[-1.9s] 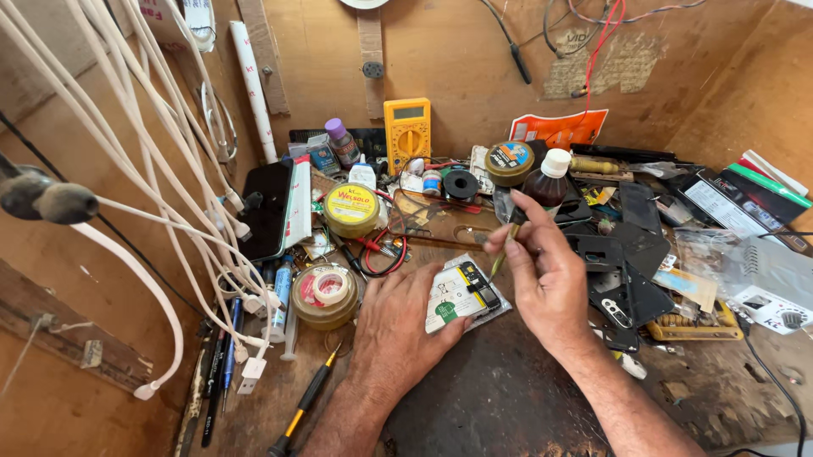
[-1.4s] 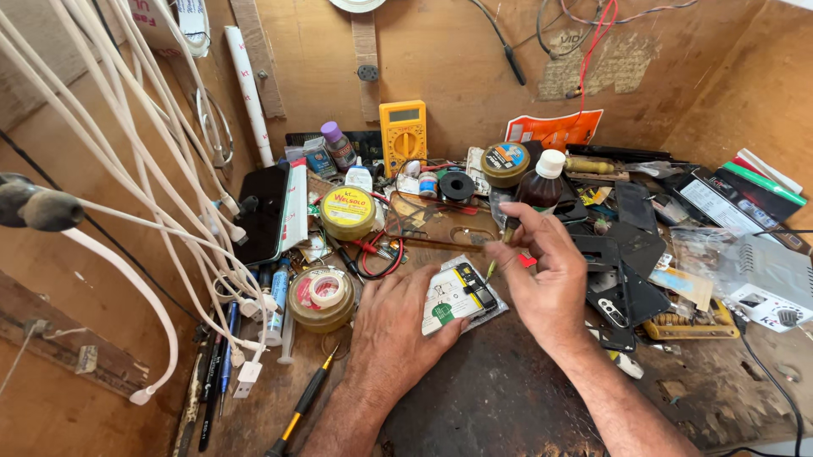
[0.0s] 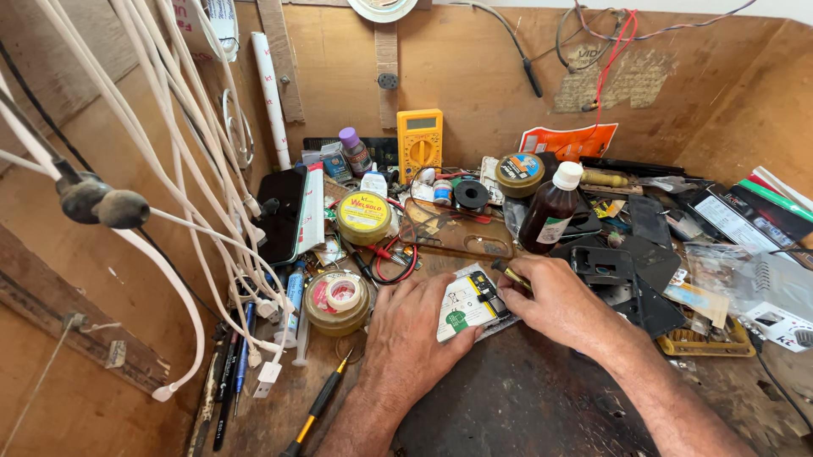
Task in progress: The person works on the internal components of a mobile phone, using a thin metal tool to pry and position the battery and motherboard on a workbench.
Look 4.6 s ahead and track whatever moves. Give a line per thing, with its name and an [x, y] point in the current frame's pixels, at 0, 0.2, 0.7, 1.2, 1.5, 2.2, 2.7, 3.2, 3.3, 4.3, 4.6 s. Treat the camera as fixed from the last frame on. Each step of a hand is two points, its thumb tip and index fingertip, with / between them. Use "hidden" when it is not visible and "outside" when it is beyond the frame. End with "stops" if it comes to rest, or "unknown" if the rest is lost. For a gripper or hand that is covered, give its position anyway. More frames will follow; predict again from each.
thin yellow-green screwdriver with black cap: [516, 277] [510, 275] [497, 278] [508, 278] [499, 277] [542, 275] [546, 234] [512, 235] [505, 236] [491, 242] [491, 241]
right hand: [502, 290]/[509, 282] [504, 296]/[510, 289] [501, 294]/[516, 293] [498, 294]/[509, 289] [501, 295]/[514, 290] [529, 284]/[529, 269] [536, 237]/[528, 236] [507, 241]/[521, 205] [500, 244]/[530, 191] [478, 256]/[493, 206] [481, 257]/[497, 205]

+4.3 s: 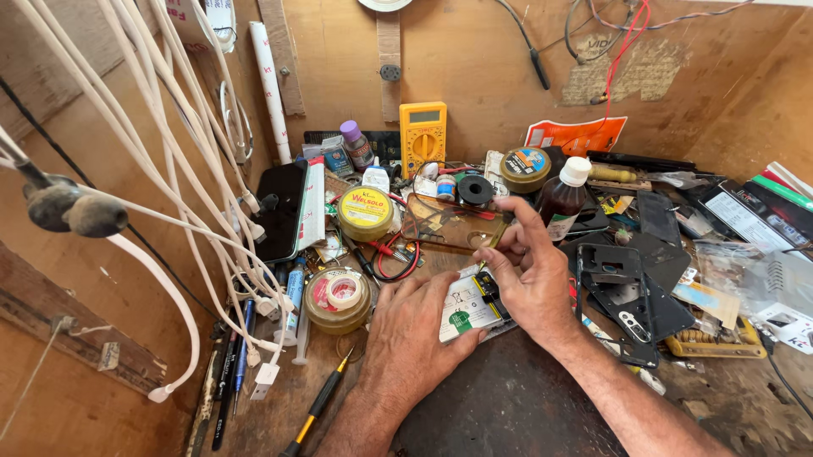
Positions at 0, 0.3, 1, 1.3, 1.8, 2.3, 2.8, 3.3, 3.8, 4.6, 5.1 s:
right hand: [483, 254]/[498, 203] [486, 255]/[503, 202] [478, 246]/[495, 197] [478, 257]/[496, 199] [482, 252]/[494, 199] [474, 246]/[490, 193] [479, 235]/[485, 189] [488, 234]/[494, 188] [485, 230]/[492, 185] [498, 236]/[500, 186] [493, 242]/[492, 215]

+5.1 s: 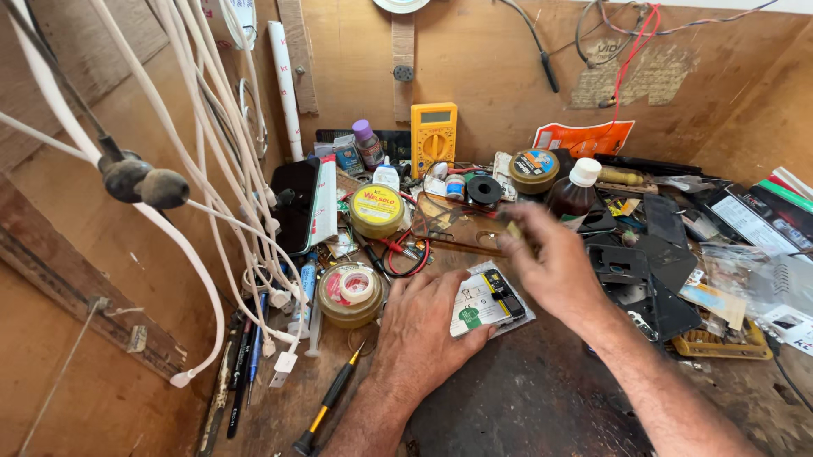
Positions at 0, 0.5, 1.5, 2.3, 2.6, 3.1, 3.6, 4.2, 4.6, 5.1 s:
thin yellow-green screwdriver with black cap: [513, 231] [498, 259] [502, 253] [486, 257] [501, 253] [546, 268] [552, 222] [529, 241] [521, 245] [513, 242]
right hand: [504, 242]/[503, 216] [488, 271]/[482, 252] [490, 265]/[491, 253] [483, 269]/[484, 256] [494, 266]/[488, 249] [535, 279]/[538, 268] [539, 222]/[532, 215] [531, 237]/[549, 203] [518, 238]/[537, 204] [502, 252]/[516, 202]

